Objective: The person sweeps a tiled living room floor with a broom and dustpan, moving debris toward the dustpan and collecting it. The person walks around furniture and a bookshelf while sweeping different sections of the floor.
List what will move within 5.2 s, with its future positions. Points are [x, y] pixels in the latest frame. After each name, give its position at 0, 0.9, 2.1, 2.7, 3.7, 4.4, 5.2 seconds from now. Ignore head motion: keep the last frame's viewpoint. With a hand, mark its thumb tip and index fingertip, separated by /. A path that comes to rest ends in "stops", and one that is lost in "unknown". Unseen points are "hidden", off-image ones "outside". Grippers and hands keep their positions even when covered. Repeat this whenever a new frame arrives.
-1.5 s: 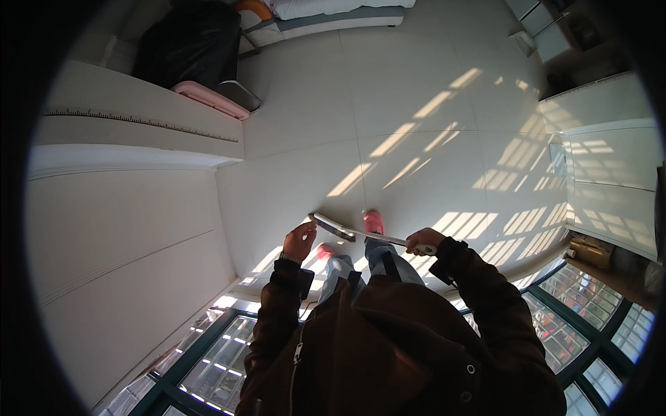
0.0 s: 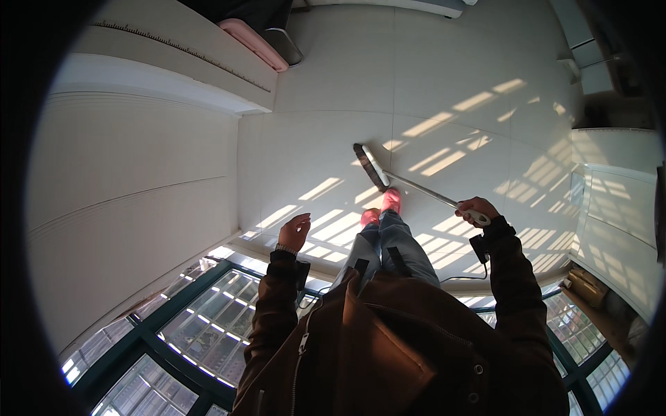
white broom with long metal handle: [408, 182] [417, 193] [421, 97] [444, 60] [437, 30] outside [479, 4]
left hand: [308, 222]/[308, 215] [301, 236]/[300, 228] [323, 180]/[322, 174] [347, 121]/[346, 116] [297, 59]/[298, 57] [303, 51]/[303, 52] outside
right hand: [460, 207]/[461, 208] [447, 224]/[446, 226] [460, 112]/[459, 116] [484, 100]/[484, 102] [457, 49]/[459, 51] [338, 4]/[340, 5] [482, 21]/[482, 22]

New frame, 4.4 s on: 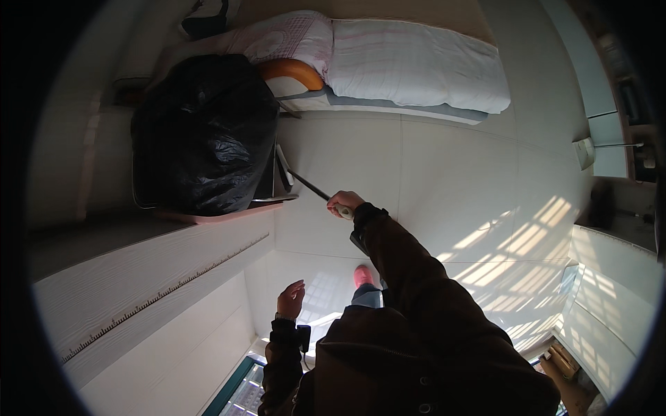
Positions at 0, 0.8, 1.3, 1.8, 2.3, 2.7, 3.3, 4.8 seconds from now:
white broom with long metal handle: [308, 185] [512, 185] [481, 229] [519, 215] [443, 318] [489, 263] [550, 177] [579, 196]
left hand: [302, 288]/[302, 281] [351, 194]/[354, 187] [387, 162]/[390, 158] [451, 155]/[452, 152] [508, 162]/[508, 162] [500, 114]/[500, 114] [492, 87]/[492, 88] [543, 127]/[540, 125]
right hand: [333, 203]/[335, 204] [506, 225]/[505, 228] [486, 279]/[485, 281] [497, 275]/[495, 277] [410, 339]/[409, 340] [471, 256]/[469, 256] [535, 208]/[531, 207] [569, 242]/[567, 242]

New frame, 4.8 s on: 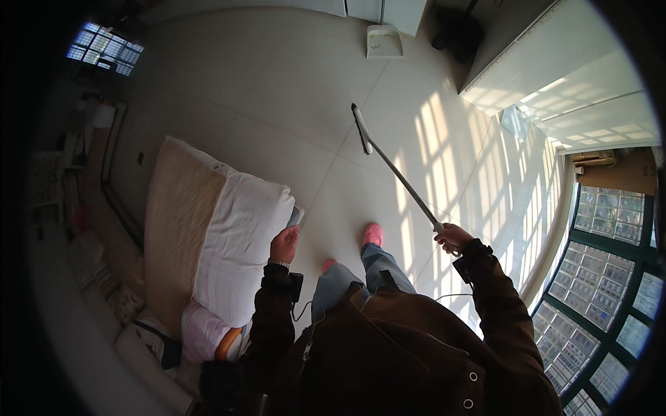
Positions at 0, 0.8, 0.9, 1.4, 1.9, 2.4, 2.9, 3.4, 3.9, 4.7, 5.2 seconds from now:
white broom with long metal handle: [400, 177] [439, 171] [410, 144] [342, 78] [450, 63] [337, 31] [392, 6] [452, 7] [450, 13] outside outside
cream long-handled dustpan: [384, 42] [384, 42] [384, 42] [384, 42] [384, 42] [384, 42] [384, 42] [384, 42] [392, 41] [315, 66] [307, 83]
left hand: [296, 232]/[296, 226] [302, 176]/[302, 172] [295, 171]/[295, 168] [279, 153]/[279, 151] [307, 112]/[306, 111] [320, 120]/[316, 121] [308, 39]/[306, 39] outside outside [276, 53]/[271, 60] [306, 60]/[302, 70]
right hand: [437, 238]/[437, 234] [440, 199]/[439, 199] [410, 173]/[409, 175] [384, 104]/[382, 107] [462, 74]/[465, 78] [362, 40]/[362, 38] [452, 4]/[452, 5] [486, 15]/[488, 16] [476, 19]/[479, 22] outside outside

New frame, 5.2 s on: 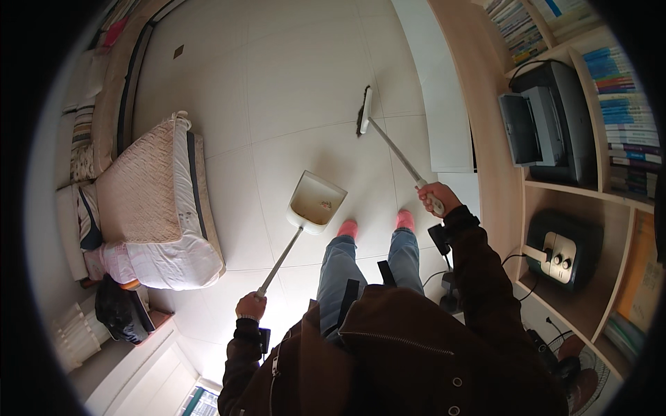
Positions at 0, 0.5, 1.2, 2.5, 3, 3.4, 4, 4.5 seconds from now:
white broom with long metal handle: [393, 149] [431, 157] [398, 136] [391, 154] [407, 145] [449, 170] [347, 145] [358, 229]
cream long-handled dustpan: [315, 204] [346, 217] [344, 221] [344, 221] [344, 221] [344, 221] [339, 225] [312, 266]
left hand: [265, 297]/[258, 296] [323, 312]/[316, 314] [331, 299]/[310, 289] [412, 219]/[400, 209] [442, 210]/[441, 207] [309, 295]/[287, 295] [331, 317]/[322, 317] [332, 377]/[336, 380]
right hand: [417, 193]/[418, 195] [427, 181]/[429, 183] [413, 180]/[409, 180] [469, 182]/[471, 171] [424, 189]/[421, 196] [475, 197]/[481, 199] [377, 167]/[385, 166] [419, 223]/[419, 219]

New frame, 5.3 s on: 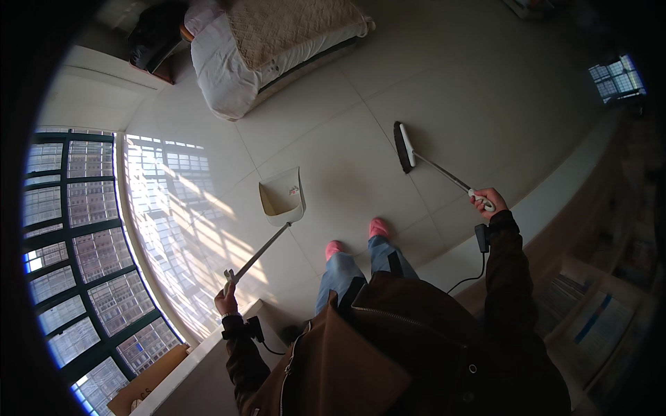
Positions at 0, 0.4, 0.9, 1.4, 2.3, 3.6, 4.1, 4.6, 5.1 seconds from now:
white broom with long metal handle: [439, 168] [413, 164] [283, 199] [395, 137] [241, 201] [354, 77] [226, 133] [308, 69] [425, 45]
cream long-handled dustpan: [282, 198] [291, 218] [288, 239] [292, 215] [284, 228] [293, 156] [270, 184] [279, 153] [328, 105]
left hand: [229, 283]/[231, 287] [247, 299]/[250, 305] [252, 308]/[252, 314] [247, 280]/[246, 287] [250, 299]/[250, 305] [234, 221]/[234, 233] [218, 232]/[217, 243] [220, 186]/[215, 196] [258, 117]/[250, 130]
right hand: [475, 192]/[472, 194] [441, 210]/[438, 209] [307, 202]/[309, 203] [430, 151]/[429, 154] [271, 204]/[273, 205] [395, 100]/[393, 103] [241, 138]/[243, 137] [335, 72]/[336, 77] [440, 57]/[439, 60]

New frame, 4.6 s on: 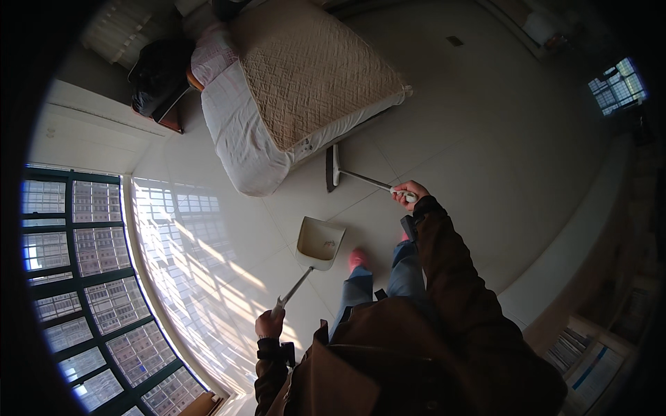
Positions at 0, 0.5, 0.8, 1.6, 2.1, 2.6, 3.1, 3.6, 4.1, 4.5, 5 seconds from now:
white broom with long metal handle: [363, 178] [478, 146] [483, 161] [525, 178] [513, 247] [529, 187] [518, 249] [519, 243] [560, 193] [540, 285] [553, 249]
cream long-handled dustpan: [318, 242] [384, 180] [395, 171] [422, 165] [456, 160] [466, 144] [480, 133] [499, 142] [518, 148] [543, 174] [555, 182]
left hand: [282, 310]/[275, 316] [320, 248]/[311, 259] [317, 230]/[308, 241] [352, 201]/[337, 206] [394, 164]/[378, 164] [403, 126]/[388, 126] [437, 111]/[424, 106] [452, 104]/[439, 101] [487, 122]/[475, 117] [518, 135]/[508, 128] [532, 132]/[524, 126]
right hand: [393, 187]/[394, 191] [492, 164]/[491, 167] [493, 208]/[490, 210] [523, 205]/[523, 208] [527, 278]/[527, 281] [523, 213]/[524, 214] [511, 298]/[509, 300] [509, 241]/[512, 240] [558, 221]/[552, 218] [534, 309]/[531, 310] [547, 246]/[546, 247]

